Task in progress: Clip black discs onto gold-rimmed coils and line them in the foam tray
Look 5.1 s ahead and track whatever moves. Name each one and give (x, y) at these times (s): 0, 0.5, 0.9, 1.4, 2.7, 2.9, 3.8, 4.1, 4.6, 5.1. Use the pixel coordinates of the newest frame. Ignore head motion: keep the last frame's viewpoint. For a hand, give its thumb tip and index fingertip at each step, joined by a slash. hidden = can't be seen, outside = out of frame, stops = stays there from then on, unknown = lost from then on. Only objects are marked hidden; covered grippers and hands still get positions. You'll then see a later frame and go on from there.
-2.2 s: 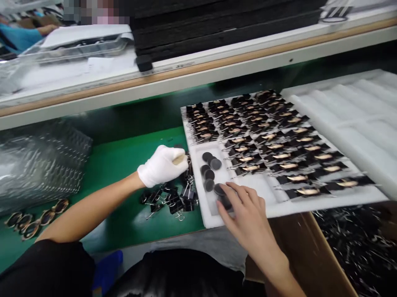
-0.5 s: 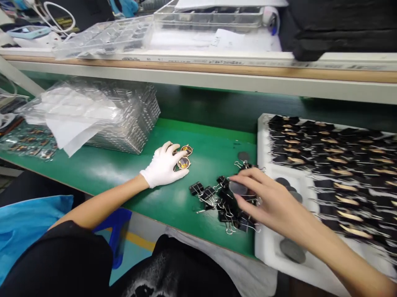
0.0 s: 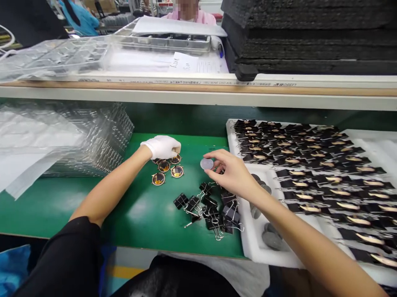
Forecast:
black disc: (207, 164) (196, 158) (194, 158) (200, 154) (202, 153) (202, 154) (195, 153) (192, 154) stops
gold-rimmed coil: (176, 158) (191, 160) (192, 158) (200, 156) (202, 155) (201, 156) (194, 153) (192, 154) stops
left hand: (177, 155)/(177, 156) (194, 169)/(188, 158) (193, 164)/(194, 157) (209, 177)/(195, 171) (187, 147)/(176, 155) (188, 134)/(181, 142) (184, 132)/(181, 132) stops
right hand: (209, 169)/(202, 160) (198, 163)/(193, 155) (195, 164)/(192, 158) (198, 162)/(195, 155) (199, 156)/(202, 147) (199, 160)/(204, 152) (194, 152)/(195, 152) (192, 153)/(193, 151) (192, 152)/(193, 150) (188, 153)/(191, 151)

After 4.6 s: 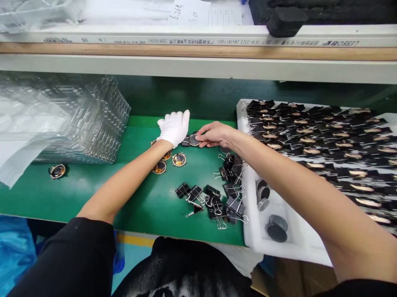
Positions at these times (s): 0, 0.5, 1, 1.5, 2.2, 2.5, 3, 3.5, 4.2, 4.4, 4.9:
black disc: (194, 139) (193, 140) (200, 132) (218, 130) (202, 138) (202, 140) (193, 138) (192, 138) (285, 188) (316, 196) (375, 233)
gold-rimmed coil: (194, 140) (193, 141) (200, 134) (217, 132) (202, 139) (201, 141) (193, 138) (192, 138) (287, 185) (317, 195) (375, 234)
black binder clip: (186, 141) (187, 141) (194, 127) (224, 123) (209, 138) (210, 138) (201, 136) (200, 136) (332, 207) (366, 212) outside
black binder clip: (183, 191) (183, 191) (183, 191) (183, 165) (184, 136) (185, 138) (185, 138) (186, 137) (261, 179) (290, 190) (349, 227)
left hand: (185, 117)/(184, 115) (185, 118)/(185, 114) (203, 161)/(191, 159) (193, 172)/(184, 172) (193, 109)/(180, 118) (192, 110)/(185, 111) (184, 118)/(186, 108) (187, 114)/(187, 109) (259, 186)/(238, 179) (292, 202)/(264, 184) (317, 215)/(306, 212)
right hand: (195, 138)/(196, 137) (191, 140)/(194, 138) (202, 133)/(203, 129) (216, 134)/(218, 118) (205, 134)/(206, 133) (207, 148)/(201, 133) (197, 144)/(193, 133) (196, 144)/(191, 133) (305, 187)/(277, 189) outside (364, 242)/(363, 229)

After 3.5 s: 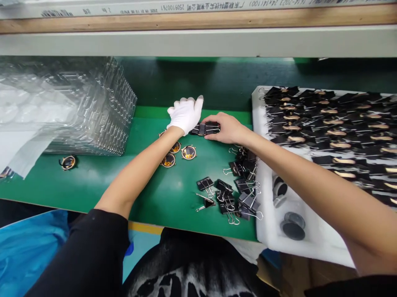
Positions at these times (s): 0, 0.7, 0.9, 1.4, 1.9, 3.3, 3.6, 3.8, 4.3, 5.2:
black disc: (202, 130) (308, 183) (338, 192) outside outside hidden (365, 224) stops
gold-rimmed coil: (202, 130) (310, 180) (339, 191) outside outside hidden (365, 226) stops
gold-rimmed coil: (168, 160) (168, 160) (168, 160) (168, 160) (168, 160) (167, 160) (178, 164) (214, 164) (247, 160) (263, 170)
black binder clip: (212, 128) (395, 213) outside outside outside hidden outside outside outside hidden
black binder clip: (195, 130) (286, 175) (317, 188) (383, 230) hidden hidden (358, 230) (358, 230) (358, 230) hidden
black disc: hidden hidden hidden hidden hidden hidden (255, 190) (238, 179) (250, 161) (265, 172)
left hand: (197, 103)/(197, 98) (283, 183)/(256, 175) (318, 201)/(284, 180) (343, 215)/(329, 211) (362, 212)/(338, 210) (171, 166)/(165, 151) (180, 164)/(181, 161) (216, 159)/(216, 158) (245, 150)/(247, 135) (245, 167)/(213, 167)
right hand: (206, 137)/(201, 124) (345, 186)/(302, 187) outside (396, 245)/(395, 231) (384, 241)/(394, 236) unknown

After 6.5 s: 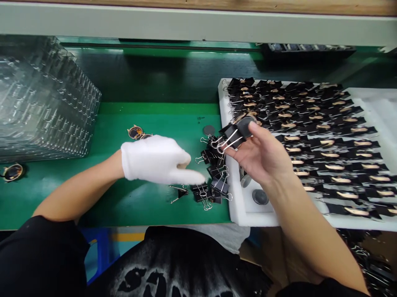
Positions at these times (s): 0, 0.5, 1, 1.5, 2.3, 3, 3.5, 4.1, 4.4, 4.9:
gold-rimmed coil: (246, 125) (222, 145) (218, 151) (229, 151) (231, 164) (300, 196) (326, 203) (323, 200) (311, 202) (311, 202)
black disc: (246, 127) (224, 145) (219, 154) (229, 151) (231, 163) (291, 198) (315, 202) (313, 199) stops
black binder clip: (231, 136) (226, 159) (224, 163) (244, 153) (244, 163) (313, 203) (338, 205) (336, 201) (329, 204) (329, 204)
black binder clip: (185, 161) (198, 135) (208, 147) (212, 148) (220, 164) (282, 193) (310, 202) (308, 201) (302, 201) (294, 200)
left hand: (200, 177)/(172, 171) (189, 131)/(174, 145) (205, 158)/(175, 156) (200, 153)/(178, 156) (206, 164)/(190, 173) (286, 203)/(264, 190) (312, 206)/(289, 194) (308, 216)/(289, 192) (226, 158)/(213, 146) (165, 170)/(167, 161)
right hand: (243, 124)/(238, 125) (220, 141)/(215, 141) (216, 162)/(211, 155) (222, 162)/(224, 156) (226, 173)/(225, 168) (340, 227)/(396, 224) (327, 216)/(342, 211) (321, 215)/(334, 208) (286, 209)/(280, 194) (254, 161)/(252, 162)

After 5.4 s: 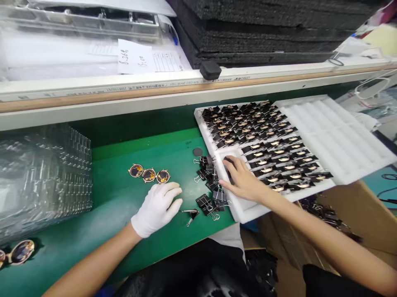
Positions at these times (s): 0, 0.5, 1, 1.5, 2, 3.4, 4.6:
gold-rimmed coil: (163, 177) (163, 177) (163, 177) (163, 177) (164, 177) (210, 159) (218, 157)
black disc: hidden hidden hidden (274, 145) hidden (213, 157) (223, 158)
bunch of black discs: (230, 167) (231, 179) (261, 168) (280, 145) hidden hidden (184, 178)
left hand: (177, 197)/(180, 192) (178, 197)/(180, 192) (196, 196)/(195, 192) unknown
right hand: (220, 181)/(223, 162) (225, 178)/(227, 179) (261, 154)/(261, 163) (286, 119)/(281, 135) (174, 170)/(176, 171) (214, 164)/(212, 153) (227, 159)/(219, 155)

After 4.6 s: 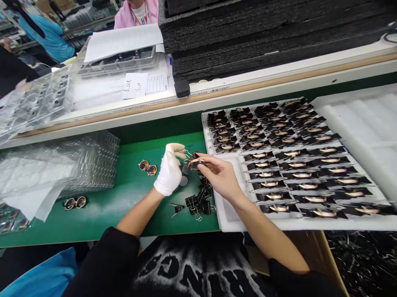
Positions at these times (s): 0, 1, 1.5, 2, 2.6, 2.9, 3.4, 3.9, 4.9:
gold-rimmed coil: (195, 163) (186, 163) (182, 152) (179, 155) (176, 156) (175, 155) (175, 156) (174, 152) (188, 165)
black binder clip: (193, 159) (169, 154) (168, 156) (169, 155) (170, 157) (171, 156) (172, 156) (171, 151) (195, 162)
black disc: (195, 164) (189, 163) (185, 151) (181, 154) (177, 156) (177, 154) (176, 155) (176, 151) (190, 168)
left hand: (169, 152)/(185, 148) (165, 136)/(166, 152) (164, 129)/(163, 134) (172, 139)/(169, 129) (167, 137)/(166, 131) (164, 138)/(164, 132) (164, 138)/(164, 133) (160, 136)/(166, 136) (181, 149)/(183, 139)
right hand: (197, 165)/(194, 161) (190, 161)/(189, 160) (178, 159)/(182, 150) (180, 160)/(179, 152) (176, 160)/(178, 154) (174, 159)/(177, 154) (173, 161)/(176, 154) (175, 157)/(175, 149) (186, 166)/(192, 159)

